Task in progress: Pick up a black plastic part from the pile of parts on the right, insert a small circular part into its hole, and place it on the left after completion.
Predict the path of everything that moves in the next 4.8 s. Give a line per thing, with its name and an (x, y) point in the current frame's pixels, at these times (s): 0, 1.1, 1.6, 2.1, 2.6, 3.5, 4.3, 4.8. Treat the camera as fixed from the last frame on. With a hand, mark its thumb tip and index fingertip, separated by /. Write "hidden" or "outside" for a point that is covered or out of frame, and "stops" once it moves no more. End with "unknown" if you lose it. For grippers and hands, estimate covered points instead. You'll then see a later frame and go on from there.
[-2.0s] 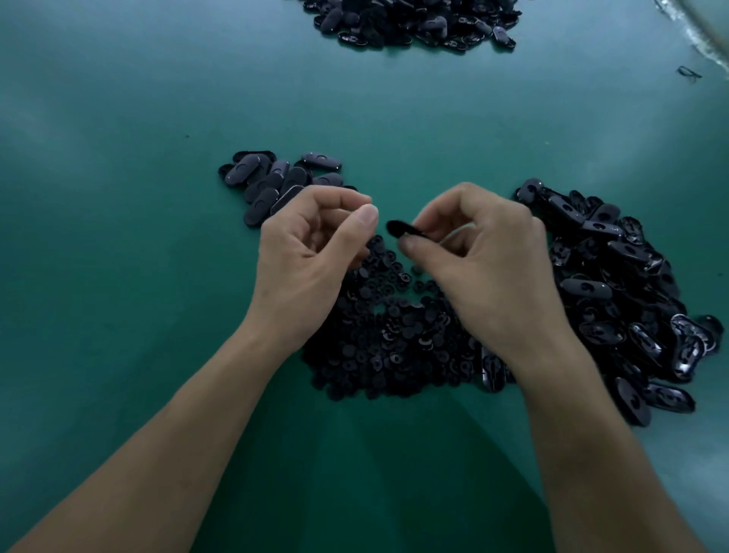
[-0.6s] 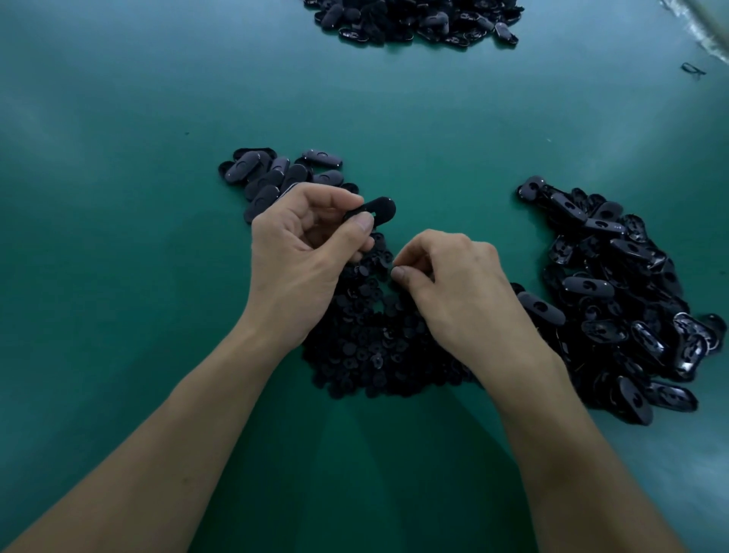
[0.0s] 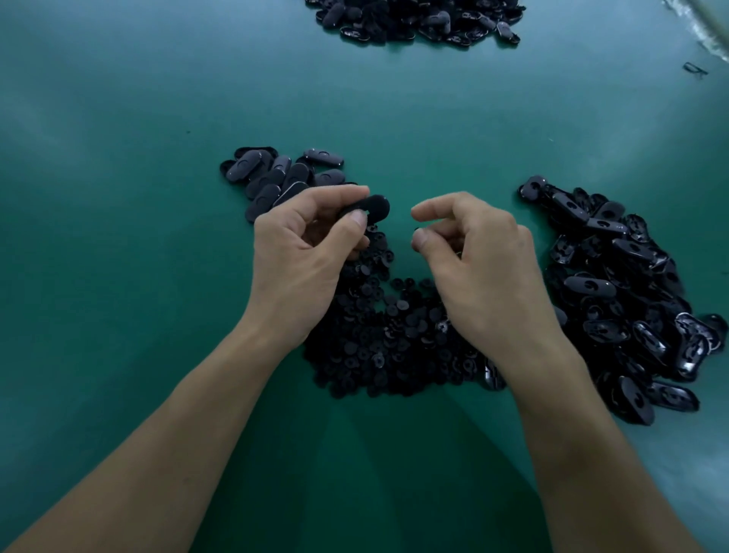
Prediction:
black oval plastic part: (364, 211) (380, 230) (384, 228) (382, 226) (383, 226) (368, 225) (392, 233) (391, 232)
small black round insert: (421, 229) (397, 228) (413, 216) (392, 228) hidden hidden hidden hidden
left hand: (360, 212)/(367, 190) (382, 231)/(387, 216) (382, 230)/(384, 212) (385, 234)/(386, 216) (382, 236)/(388, 218) (383, 231)/(383, 215) (394, 244)/(393, 220) (391, 243)/(392, 215)
right hand: (417, 229)/(406, 216) (394, 234)/(396, 224) (410, 217)/(414, 208) (392, 232)/(392, 228) (395, 234)/(390, 229) (390, 239)/(376, 225) (400, 237)/(394, 230) (398, 239)/(398, 229)

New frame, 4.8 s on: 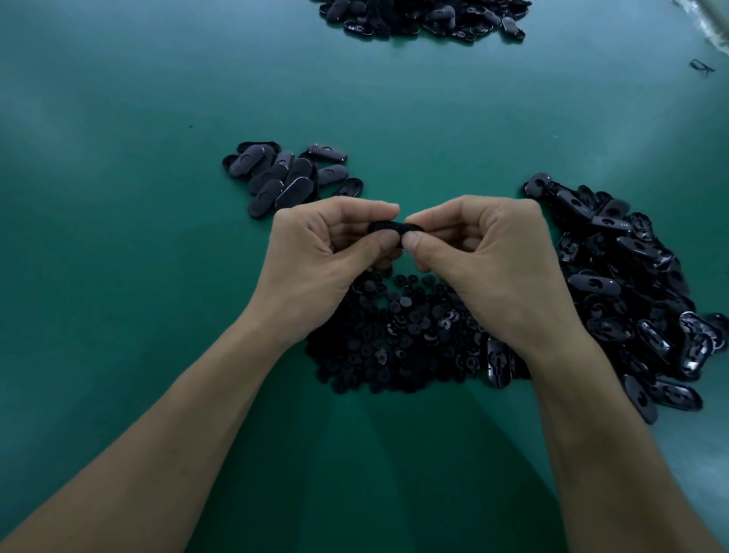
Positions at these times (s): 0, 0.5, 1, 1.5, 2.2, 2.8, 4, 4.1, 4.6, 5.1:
black oval plastic part: hidden hidden hidden hidden hidden hidden (416, 215) (407, 225) (385, 213) (388, 212)
left hand: (395, 240)/(396, 212) (394, 242)/(394, 220) (394, 242)/(394, 226) (405, 239)/(382, 180) (393, 228)/(388, 203) (320, 188)/(293, 143) (389, 207)/(389, 220) (390, 205)/(387, 221) (377, 213)/(382, 190) (376, 215)/(383, 193)
right hand: (402, 236)/(402, 226) (405, 236)/(401, 228) (403, 243)/(394, 231) (391, 261)/(380, 223) (394, 247)/(391, 229) (497, 256)/(472, 233) (418, 218)/(425, 224) (402, 229)/(409, 218) (390, 291)/(410, 282) (403, 278)/(400, 269)

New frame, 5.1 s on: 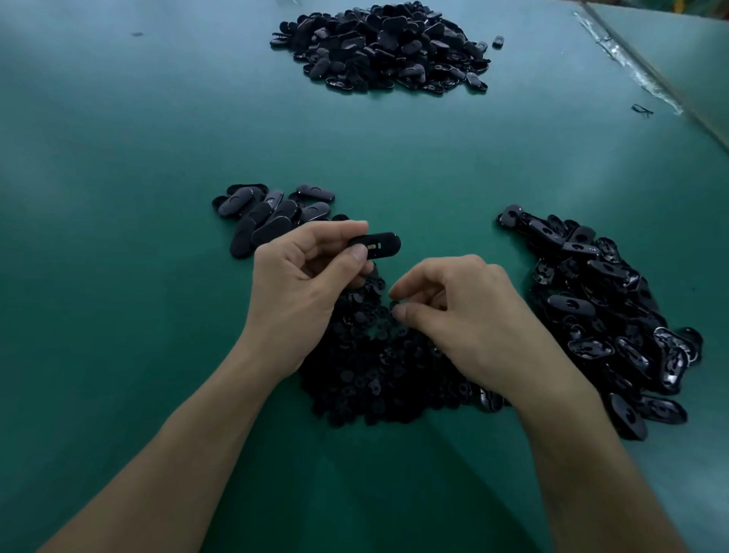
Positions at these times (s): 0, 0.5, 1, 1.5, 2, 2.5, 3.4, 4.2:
black oval plastic part: (374, 245) (358, 238) (355, 243) (364, 250) (375, 254) (385, 257) (380, 264) (374, 261)
small black round insert: (395, 303) (396, 288) (387, 311) (397, 282) (395, 262) (399, 257) (392, 263) (386, 264)
left hand: (363, 248)/(369, 228) (361, 243)/(371, 214) (360, 236)/(351, 228) (364, 243)/(358, 231) (373, 250)/(368, 236) (386, 262)/(369, 260) (388, 278)/(386, 257) (379, 271)/(378, 252)
right hand: (391, 307)/(389, 299) (395, 293)/(382, 282) (386, 311)/(382, 311) (393, 287)/(388, 279) (396, 266)/(387, 253) (401, 261)/(389, 241) (397, 267)/(383, 256) (387, 269)/(377, 254)

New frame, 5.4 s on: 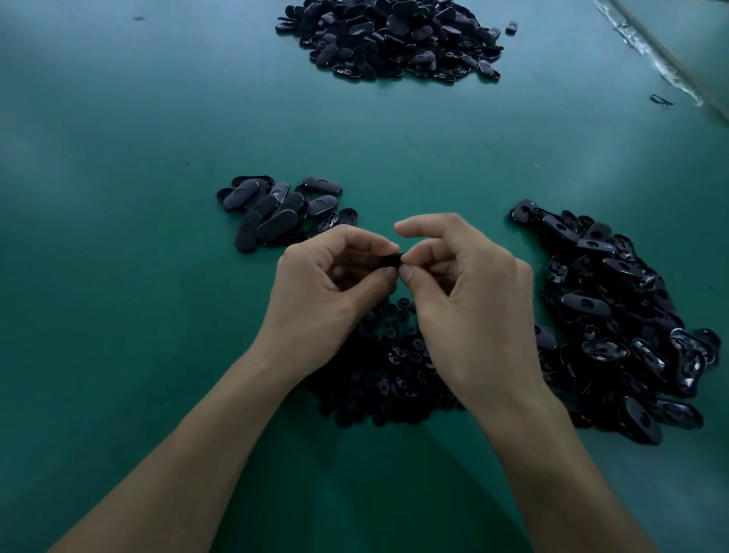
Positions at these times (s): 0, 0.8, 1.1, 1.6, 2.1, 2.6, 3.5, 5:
left hand: (398, 276)/(398, 254) (400, 273)/(402, 249) (395, 272)/(393, 250) (384, 260)/(383, 237) (386, 262)/(388, 245) (382, 260)/(388, 247) (391, 271)/(393, 248) (388, 262)/(392, 238)
right hand: (407, 267)/(392, 229) (409, 261)/(392, 232) (405, 267)/(382, 237) (392, 274)/(390, 255) (396, 263)/(390, 258) (395, 259)/(390, 253) (401, 259)/(396, 256) (391, 269)/(390, 262)

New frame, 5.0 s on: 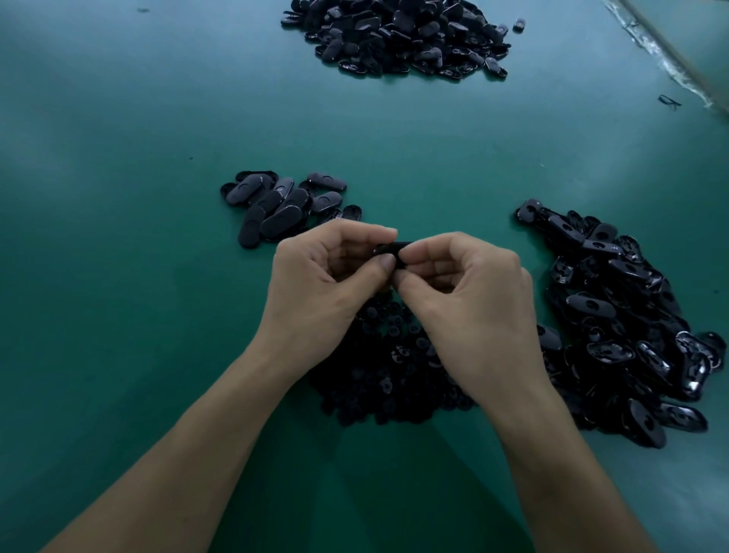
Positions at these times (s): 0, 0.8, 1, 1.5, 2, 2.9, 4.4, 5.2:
black oval plastic part: (393, 253) (390, 256) (395, 256) (390, 258) (385, 257) (398, 257) (282, 209) (282, 209)
black oval plastic part: hidden hidden hidden hidden hidden hidden (498, 325) (397, 253)
left hand: (392, 261)/(396, 237) (393, 267)/(398, 246) (396, 268)/(401, 248) (395, 270)/(402, 248) (395, 264)/(396, 249) (404, 269)/(396, 245) (359, 237)/(366, 224) (402, 256)/(405, 245)
right hand: (394, 268)/(394, 261) (401, 262)/(394, 255) (404, 260)/(409, 256) (405, 260)/(399, 257) (406, 265)/(393, 252) (410, 261)/(407, 248) (488, 338)/(486, 318) (395, 274)/(393, 243)

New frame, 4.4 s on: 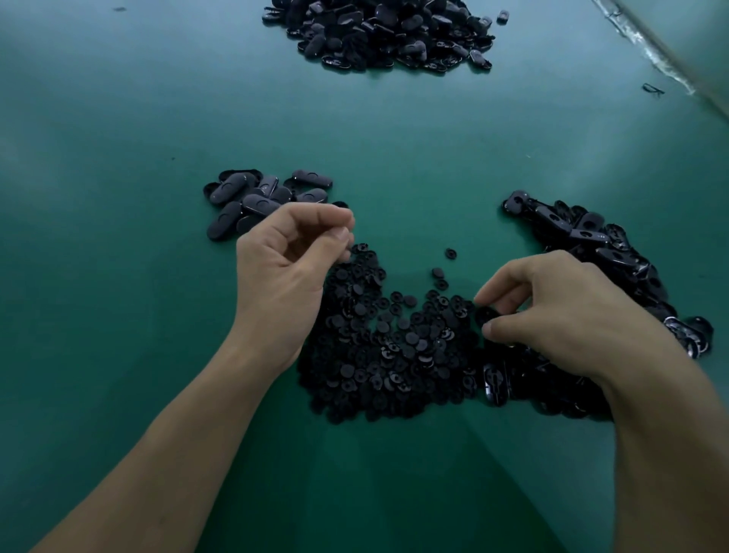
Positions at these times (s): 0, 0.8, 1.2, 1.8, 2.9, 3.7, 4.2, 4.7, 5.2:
black oval plastic part: (490, 317) (384, 248) (380, 250) (382, 250) (380, 250) (383, 257) (381, 255) (379, 256) (368, 250)
small black round insert: hidden hidden hidden (397, 291) (418, 237) (395, 256) (392, 255) hidden hidden
left hand: (346, 232)/(352, 219) (389, 250)/(391, 239) (379, 245)/(383, 234) (366, 233)/(374, 225) (374, 248)/(374, 232) (382, 261)/(383, 244) (384, 265)/(386, 250) (388, 270)/(388, 248) (389, 257)/(382, 241)
right hand: (480, 331)/(477, 310) (383, 269)/(380, 237) (392, 250)/(392, 252) (393, 288)/(392, 286) (412, 236)/(407, 227) (396, 254)/(385, 233) (399, 255)/(389, 251) (397, 257)/(387, 255) (398, 259)/(376, 249)

